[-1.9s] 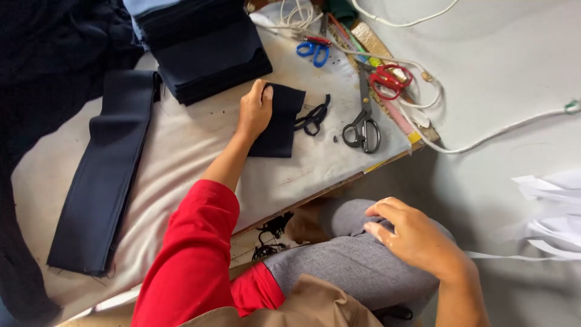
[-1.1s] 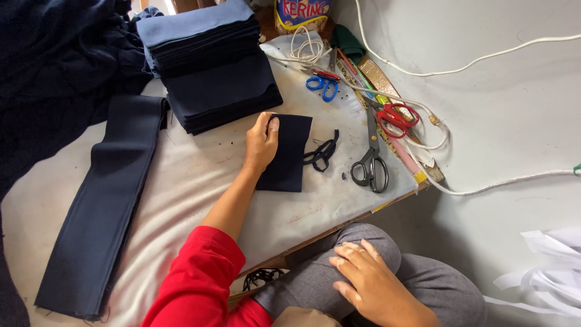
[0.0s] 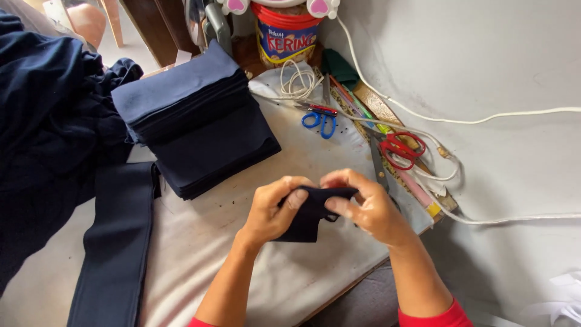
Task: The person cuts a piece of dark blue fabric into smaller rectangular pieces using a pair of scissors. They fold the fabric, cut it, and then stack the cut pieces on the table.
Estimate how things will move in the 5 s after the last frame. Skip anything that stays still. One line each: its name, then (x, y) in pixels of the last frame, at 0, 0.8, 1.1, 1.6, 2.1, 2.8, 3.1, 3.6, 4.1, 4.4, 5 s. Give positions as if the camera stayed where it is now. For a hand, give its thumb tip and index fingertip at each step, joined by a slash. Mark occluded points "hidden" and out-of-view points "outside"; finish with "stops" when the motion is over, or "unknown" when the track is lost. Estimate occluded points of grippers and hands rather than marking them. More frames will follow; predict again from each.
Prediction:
large black tailor scissors: (379, 173) (379, 173) (379, 173) (379, 173) (379, 173) (341, 237) (338, 248) (334, 251) (337, 250) (373, 195) (374, 182)
short navy fabric piece: (307, 211) (296, 174) (296, 176) (305, 188) (309, 197) (302, 193) (300, 187) (298, 188) (297, 190) (297, 190) (276, 215)
thin navy fabric offcut: (330, 216) (330, 202) (396, 256) hidden hidden hidden hidden hidden hidden hidden hidden
left hand: (304, 190)/(312, 185) (291, 195)/(288, 190) (291, 203)/(274, 184) (312, 218)/(281, 182) (322, 235)/(325, 227) (302, 217)/(305, 214) (293, 216)/(292, 220) (291, 224)/(296, 225) (297, 224)/(298, 223) (286, 222)/(301, 216) (279, 243)/(276, 196)
right hand: (324, 206)/(326, 175) (319, 212)/(327, 187) (409, 262)/(405, 252) (327, 230)/(326, 219) (367, 217)/(370, 216) (348, 274)/(354, 280) (330, 301)/(345, 267) (328, 300)/(353, 267) (332, 290)/(358, 295) (364, 230)/(387, 236) (297, 211)/(294, 203)

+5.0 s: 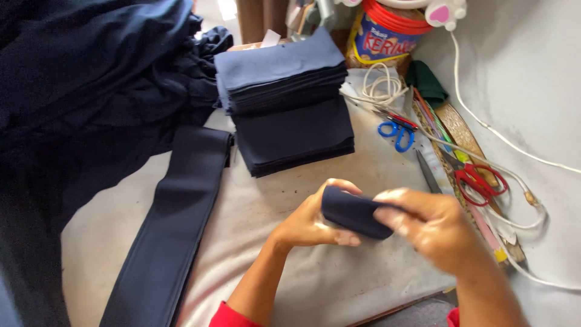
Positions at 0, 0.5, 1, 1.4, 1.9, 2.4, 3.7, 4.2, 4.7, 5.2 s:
large black tailor scissors: (430, 180) (430, 180) (430, 180) (430, 180) (430, 180) (430, 180) (430, 180) (430, 180) (430, 180) (448, 214)
short navy fabric piece: (356, 214) (297, 120) (296, 133) stops
long navy fabric strip: (171, 227) (171, 227) (171, 227) (171, 227) (158, 232) (156, 236) (341, 253) (404, 186) (395, 192) (392, 180)
left hand: (355, 243)/(356, 195) (254, 124)/(241, 112) (237, 138)/(225, 135) (224, 189)/(205, 179) (208, 172)/(204, 167) (217, 169)/(209, 167) (270, 257)/(274, 251) (415, 76)/(419, 81) (379, 238)/(358, 193) (366, 217)/(372, 200)
right hand: (381, 216)/(377, 207) (350, 107)/(355, 104) (337, 135)/(341, 111) (348, 195)/(349, 179) (361, 202)/(358, 191) (364, 203)/(361, 192) (419, 257)/(417, 262) (394, 221)/(389, 211) (395, 245)/(386, 235) (428, 242)/(444, 233)

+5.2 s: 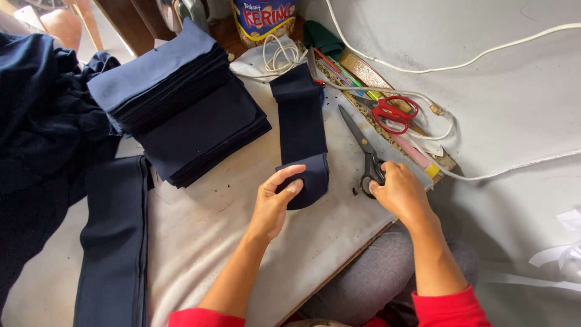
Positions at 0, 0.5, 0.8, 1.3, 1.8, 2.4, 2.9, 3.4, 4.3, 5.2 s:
large black tailor scissors: (369, 152) (341, 220) (353, 231) (348, 227) (349, 229) (349, 227) (351, 231) (351, 234) (351, 215) (351, 213)
long navy fabric strip: (302, 141) (298, 128) (299, 126) (302, 130) (302, 132) (303, 132) (303, 131) (302, 131) (305, 133) (312, 141)
left hand: (299, 184)/(300, 166) (298, 163)/(303, 152) (306, 166)/(301, 142) (319, 177)/(312, 148) (320, 179)/(313, 149) (321, 178)/(313, 150) (321, 178)/(315, 149) (320, 177)/(312, 145) (325, 187)/(318, 149) (323, 189)/(322, 152)
right hand: (373, 184)/(385, 170) (344, 264)/(346, 267) (361, 249)/(343, 264) (353, 266)/(339, 262) (349, 273)/(343, 262) (352, 265)/(343, 266) (350, 263)/(348, 275) (347, 268)/(355, 279) (349, 246)/(349, 260) (356, 246)/(343, 255)

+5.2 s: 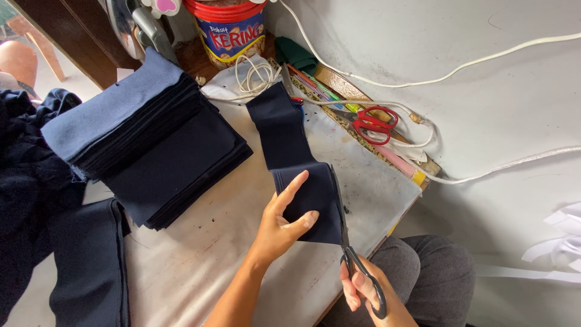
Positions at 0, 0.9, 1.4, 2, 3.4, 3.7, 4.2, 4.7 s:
long navy fabric strip: (296, 166) (296, 165) (299, 170) (297, 168) (299, 171) (309, 184) stops
left hand: (313, 214)/(308, 175) (311, 214)/(306, 175) (314, 217)/(310, 175) (309, 211)/(304, 174) (306, 204)/(302, 177) (310, 221)/(308, 173) stops
right hand: (353, 272)/(340, 280) (351, 270)/(337, 280) (348, 262)/(343, 280) (345, 268)/(336, 278) (335, 260)/(341, 279) (349, 251)/(331, 266) (351, 250)/(334, 266) (341, 253)/(342, 273)

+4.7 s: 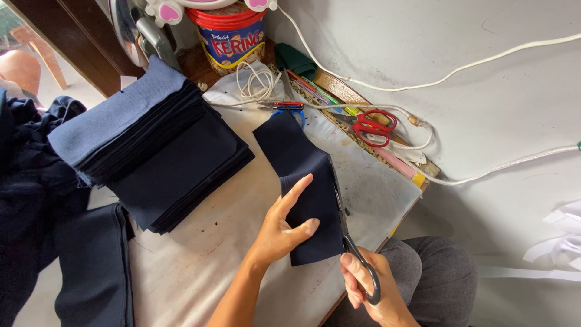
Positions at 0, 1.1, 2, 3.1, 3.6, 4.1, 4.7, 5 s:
long navy fabric strip: (313, 189) (312, 195) (314, 201) stops
left hand: (313, 222)/(311, 178) (308, 224)/(308, 176) (310, 225)/(307, 174) (307, 221)/(299, 169) (307, 223)/(300, 170) (307, 222)/(299, 170) (310, 225)/(304, 172) (310, 225)/(305, 172)
right hand: (343, 254)/(344, 274) (343, 254)/(343, 276) (350, 258)/(335, 270) (348, 257)/(332, 267) (349, 260)/(337, 272) (337, 259)/(346, 278) (352, 259)/(334, 269) (349, 257)/(338, 270)

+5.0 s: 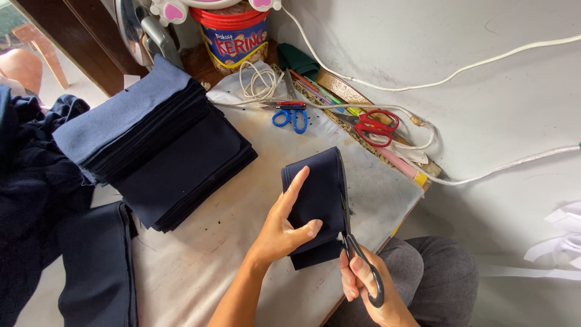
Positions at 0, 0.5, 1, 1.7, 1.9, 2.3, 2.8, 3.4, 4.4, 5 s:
large black tailor scissors: (347, 229) (347, 229) (347, 228) (347, 229) (343, 230) (352, 228) (352, 227) (355, 213) (353, 156) (353, 156)
long navy fabric strip: (320, 200) (320, 200) (321, 200) (319, 200) (316, 202) (323, 205) (325, 205) (325, 206) (272, 192) (293, 207)
left hand: (313, 224)/(308, 171) (313, 220)/(309, 171) (310, 221)/(306, 169) (315, 214)/(304, 170) (308, 216)/(302, 168) (316, 224)/(309, 170) (316, 224)/(309, 171) (317, 227)/(314, 174) (268, 187)/(231, 146) (295, 196)/(294, 190)
right hand: (351, 255)/(341, 268) (341, 256)/(346, 273) (352, 257)/(339, 268) (342, 258)/(349, 277) (343, 260)/(338, 273) (355, 254)/(339, 264) (346, 255)/(349, 273) (360, 239)/(343, 253) (331, 258)/(331, 230) (313, 199)/(320, 185)

